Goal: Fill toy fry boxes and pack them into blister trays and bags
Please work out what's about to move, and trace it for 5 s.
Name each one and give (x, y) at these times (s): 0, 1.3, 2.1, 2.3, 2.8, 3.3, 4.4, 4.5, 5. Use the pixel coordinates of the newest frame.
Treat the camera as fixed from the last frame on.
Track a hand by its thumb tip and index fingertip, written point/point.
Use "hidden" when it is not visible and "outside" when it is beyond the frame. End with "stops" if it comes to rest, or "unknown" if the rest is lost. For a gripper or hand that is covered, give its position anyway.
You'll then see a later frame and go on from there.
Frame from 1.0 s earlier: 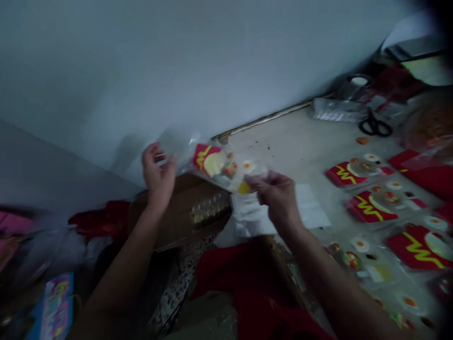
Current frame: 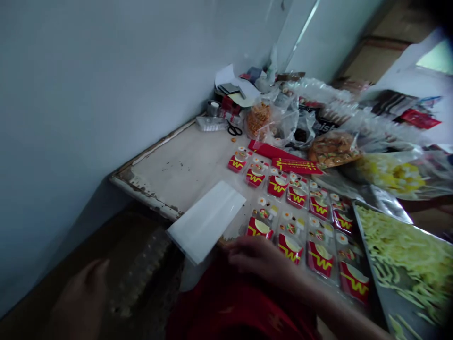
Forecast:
blister tray with red fry box: (262, 223) (262, 223) (262, 211) (277, 197) (278, 180) (287, 175) (281, 177) (279, 181) (260, 196)
clear plastic bag: hidden (193, 217) (201, 202) (204, 203) (213, 205) (220, 209) (226, 210) (227, 209) (217, 207)
right hand: (231, 262)/(223, 256) (272, 239)/(248, 217) (261, 223)/(245, 200) (274, 209)/(261, 182) (274, 192)/(267, 164) (277, 187)/(277, 158) (273, 187)/(277, 158) (272, 192)/(271, 163) (260, 208)/(248, 179)

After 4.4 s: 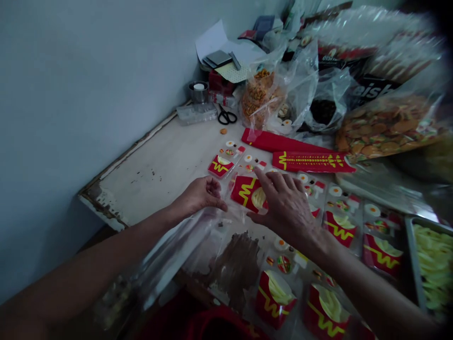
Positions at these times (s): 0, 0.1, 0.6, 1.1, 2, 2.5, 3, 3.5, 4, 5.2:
blister tray with red fry box: (261, 197) (260, 201) (234, 221) (200, 213) (189, 213) (155, 209) (135, 173) stops
blister tray with red fry box: (280, 280) (280, 280) (280, 280) (280, 280) (280, 280) (280, 280) (280, 280) (280, 280) (256, 278) (263, 196)
clear plastic bag: (181, 244) (182, 244) (167, 241) (165, 240) (181, 219) (159, 209) (137, 173) stops
clear plastic bag: hidden hidden hidden hidden hidden hidden hidden (161, 239) (162, 233) (168, 248)
left hand: (227, 209)/(218, 191) (226, 205)/(216, 190) (204, 210)/(210, 200) (178, 214)/(184, 197) (181, 211)/(182, 212) (175, 214)/(179, 213) (168, 156)/(163, 154) (183, 205)/(173, 206) (188, 199)/(180, 200) (206, 215)/(197, 210)
right hand: (253, 209)/(254, 168) (251, 215)/(248, 175) (229, 241)/(216, 198) (191, 239)/(203, 200) (211, 234)/(212, 222) (169, 211)/(179, 213) (255, 193)/(255, 189) (302, 304)/(256, 276) (270, 299)/(234, 246) (256, 205)/(255, 165)

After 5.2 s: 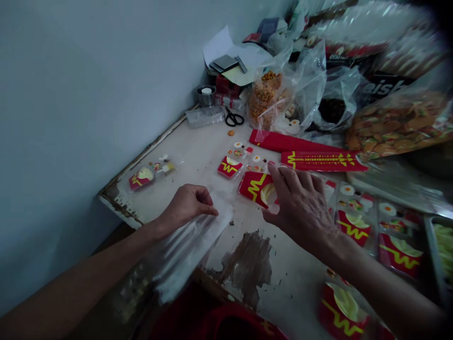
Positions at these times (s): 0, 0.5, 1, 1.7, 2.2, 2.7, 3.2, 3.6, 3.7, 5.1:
blister tray with red fry box: (275, 195) (258, 216) (249, 237) (239, 244) (220, 243) (221, 245) (232, 250) (230, 250) (231, 251) (213, 232)
clear plastic bag: (185, 244) (182, 238) (170, 254) (175, 255) (171, 256) (174, 259) (180, 258) (183, 256) (185, 257) (207, 233)
left hand: (220, 212)/(210, 208) (221, 206)/(216, 191) (211, 228)/(213, 215) (213, 228)/(226, 216) (194, 238)/(200, 225) (195, 228)/(195, 229) (203, 223)/(206, 219) (212, 226)/(214, 227) (210, 232)/(213, 228) (194, 222)/(196, 220)
right hand: (268, 203)/(268, 164) (253, 225)/(246, 189) (246, 256)/(233, 214) (231, 264)/(222, 220) (207, 258)/(214, 225) (205, 256)/(214, 228) (214, 259)/(217, 222) (213, 257)/(217, 219) (213, 256)/(221, 216) (241, 255)/(235, 247)

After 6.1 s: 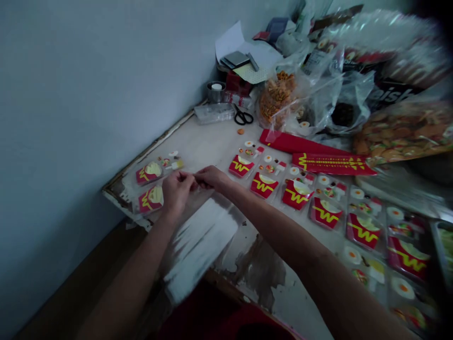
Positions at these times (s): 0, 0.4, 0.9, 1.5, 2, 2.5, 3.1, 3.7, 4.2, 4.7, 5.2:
blister tray with red fry box: (163, 195) (168, 181) stops
blister tray with red fry box: (246, 161) (246, 161) (238, 151) (299, 208) (302, 205) (309, 209) (304, 200) (286, 218) (276, 239) (268, 271) (278, 273)
clear plastic bag: (166, 194) (169, 180) stops
clear plastic bag: hidden hidden (202, 231) (202, 246) (211, 239) (213, 244) (231, 255) (229, 256) (209, 262) (226, 291) (243, 282)
left hand: (194, 178)/(194, 179) (205, 170)/(195, 163) (213, 196)/(204, 197) (218, 209)/(212, 208) (232, 207)/(226, 208) (236, 209)/(231, 210) (250, 224)/(236, 220) (251, 214)/(235, 200) (241, 226)/(239, 215) (241, 236)/(248, 217) (252, 238)/(253, 225)
right hand: (192, 178)/(194, 182) (254, 172)/(234, 153) (236, 165)/(221, 141) (293, 222)/(276, 182) (296, 219)/(281, 180) (302, 222)/(288, 183) (293, 211)/(291, 168) (274, 231)/(270, 192) (265, 261)/(251, 214) (244, 275)/(261, 232) (270, 293)/(285, 260)

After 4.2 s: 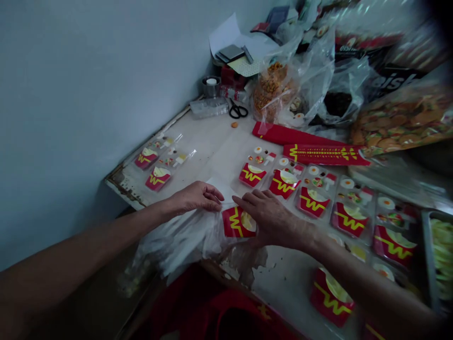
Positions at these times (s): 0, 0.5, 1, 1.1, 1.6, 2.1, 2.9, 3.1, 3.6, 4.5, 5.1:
blister tray with red fry box: (253, 222) (242, 245) (251, 247) (252, 247) (252, 247) (234, 241) (193, 216) (181, 205) (148, 152) stops
blister tray with red fry box: (256, 168) (256, 168) (256, 168) (256, 168) (256, 168) (256, 168) (256, 168) (256, 168) (256, 168) (256, 168) (257, 180)
clear plastic bag: (185, 236) (199, 249) (214, 246) (215, 244) (218, 241) (228, 240) (195, 216) (183, 205) (149, 151) stops
left hand: (222, 210)/(223, 202) (221, 219)/(229, 202) (234, 222)/(236, 210) (235, 219)/(235, 205) (233, 225)/(234, 226) (239, 245)/(244, 250) (235, 241)/(241, 248) (222, 227)/(220, 213) (163, 155)/(151, 138) (199, 176)/(191, 176) (205, 181)/(201, 177)
right hand: (244, 242)/(234, 200) (225, 255)/(244, 217) (249, 273)/(264, 243) (250, 273)/(264, 243) (259, 274)/(267, 245) (241, 265)/(253, 230) (230, 233)/(230, 228) (218, 208)/(219, 209) (193, 131)/(196, 122) (258, 180)/(235, 164) (251, 197)/(238, 165)

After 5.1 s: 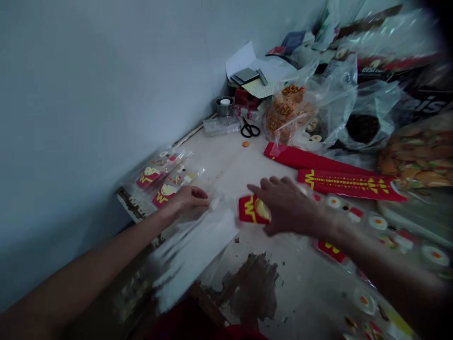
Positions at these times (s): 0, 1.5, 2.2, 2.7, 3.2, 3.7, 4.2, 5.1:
blister tray with red fry box: (267, 211) (336, 250) (308, 260) (295, 277) (269, 308) (264, 279) (267, 283) (246, 277)
clear plastic bag: (185, 241) (231, 286) (223, 278) (222, 279) (221, 289) (218, 274) (232, 269) (243, 278)
left hand: (210, 205)/(206, 199) (259, 258)/(241, 247) (264, 255)/(251, 228) (259, 255)/(255, 237) (261, 283)/(291, 256) (239, 256)/(245, 239) (250, 249)/(251, 244) (249, 278)/(254, 280)
right hand: (259, 229)/(246, 191) (315, 261)/(327, 209) (294, 271)/(298, 224) (293, 302)/(272, 244) (251, 323)/(258, 262) (262, 312)/(286, 278) (261, 314)/(289, 288) (283, 318)/(271, 307)

